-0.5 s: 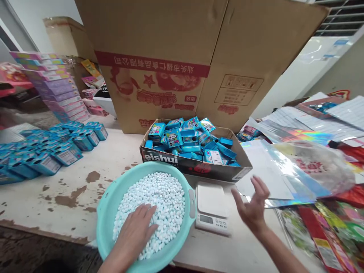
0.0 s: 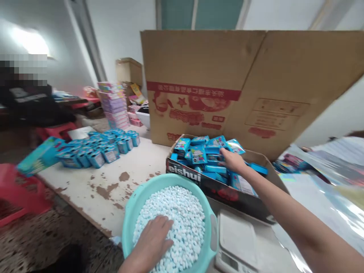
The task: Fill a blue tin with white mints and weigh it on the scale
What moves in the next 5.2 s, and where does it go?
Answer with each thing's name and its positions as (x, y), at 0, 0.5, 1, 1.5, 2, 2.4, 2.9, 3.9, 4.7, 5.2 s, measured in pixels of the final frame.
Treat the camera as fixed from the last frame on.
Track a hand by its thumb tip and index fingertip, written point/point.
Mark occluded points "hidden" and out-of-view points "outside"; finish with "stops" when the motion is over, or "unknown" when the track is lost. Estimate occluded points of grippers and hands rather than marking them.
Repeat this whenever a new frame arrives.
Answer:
blue mint tin: hidden (228, 155) (168, 211) (216, 201) (198, 215) (178, 223) (174, 218) (176, 224) (200, 214) (194, 219)
handful of white mints: hidden hidden hidden hidden hidden (169, 208) (164, 208) (166, 216) stops
left hand: (167, 239)/(173, 223) (171, 236)/(175, 219) (182, 227)/(174, 203) (195, 201)/(190, 188) (174, 232)/(173, 227) (169, 192)/(167, 192) (166, 187)/(163, 193) (166, 189)/(168, 194) (186, 240)/(177, 223) (177, 207)/(173, 207)
right hand: (221, 163)/(221, 155) (232, 156)/(238, 150) (176, 224)/(190, 193) (218, 194)/(221, 186) (193, 211)/(200, 203) (173, 228)/(175, 217) (168, 226)/(171, 213) (169, 228)/(174, 217) (195, 217)/(199, 206) (189, 220)/(193, 209)

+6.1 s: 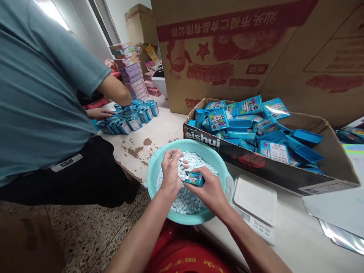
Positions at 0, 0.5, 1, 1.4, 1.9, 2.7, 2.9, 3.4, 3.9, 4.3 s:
blue mint tin: (193, 179) (194, 180) (191, 180) (190, 181) (189, 181) (192, 176) (188, 178) (187, 178) (198, 177) (270, 183)
left hand: (181, 147)/(177, 151) (181, 148)/(178, 153) (179, 148)/(177, 157) (177, 147)/(178, 160) (176, 146)/(176, 163) (175, 145)/(172, 161) (177, 147)/(177, 162) (178, 149)/(175, 164) (176, 162)/(173, 173) (195, 200)/(194, 186)
right hand: (186, 180)/(190, 173) (187, 179)/(190, 173) (184, 181)/(188, 174) (181, 185)/(185, 176) (183, 182)/(187, 174) (185, 182)/(190, 172) (181, 183)/(185, 175) (182, 182)/(187, 173) (192, 182)/(197, 172) (262, 182)/(274, 176)

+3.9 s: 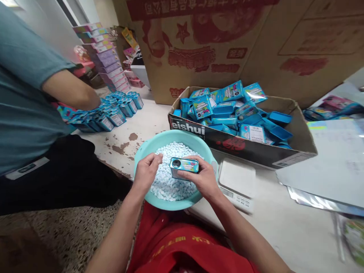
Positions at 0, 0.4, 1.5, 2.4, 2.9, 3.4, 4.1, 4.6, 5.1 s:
blue mint tin: (184, 167) (249, 163) (244, 168) stops
handful of white mints: hidden hidden hidden (161, 162) (165, 168) hidden hidden hidden hidden
left hand: (162, 155)/(160, 166) (184, 189)/(183, 176) (183, 185)/(180, 181) (162, 155)/(165, 157) (166, 158)/(169, 160) (166, 163)/(169, 160) (177, 175)/(178, 171) (179, 180)/(178, 180) (176, 173)/(174, 167)
right hand: (178, 172)/(183, 162) (242, 164)/(252, 157) (271, 215)/(275, 210) (272, 209)/(275, 206) (267, 199)/(269, 195) (269, 188)/(268, 181) (271, 188)/(271, 182) (273, 196)/(272, 192) (258, 183)/(270, 176)

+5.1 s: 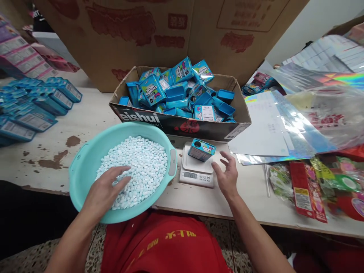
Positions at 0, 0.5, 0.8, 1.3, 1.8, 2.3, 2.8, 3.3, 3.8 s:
blue mint tin: (201, 150) (195, 140) (143, 158) (146, 157) (168, 150) (204, 153) stops
left hand: (130, 177)/(130, 170) (119, 159)/(129, 157) (107, 155)/(124, 148) (111, 162)/(118, 161) (116, 169)/(120, 167) (128, 184)/(129, 176) (131, 185)/(130, 177) (134, 188)/(134, 181) (127, 180)/(126, 179)
right hand: (212, 161)/(221, 152) (189, 148)/(195, 137) (134, 164)/(135, 152) (138, 165)/(143, 154) (159, 159)/(165, 147) (200, 158)/(206, 149) (232, 160)/(228, 160) (223, 160)/(224, 159) (223, 162)/(224, 161)

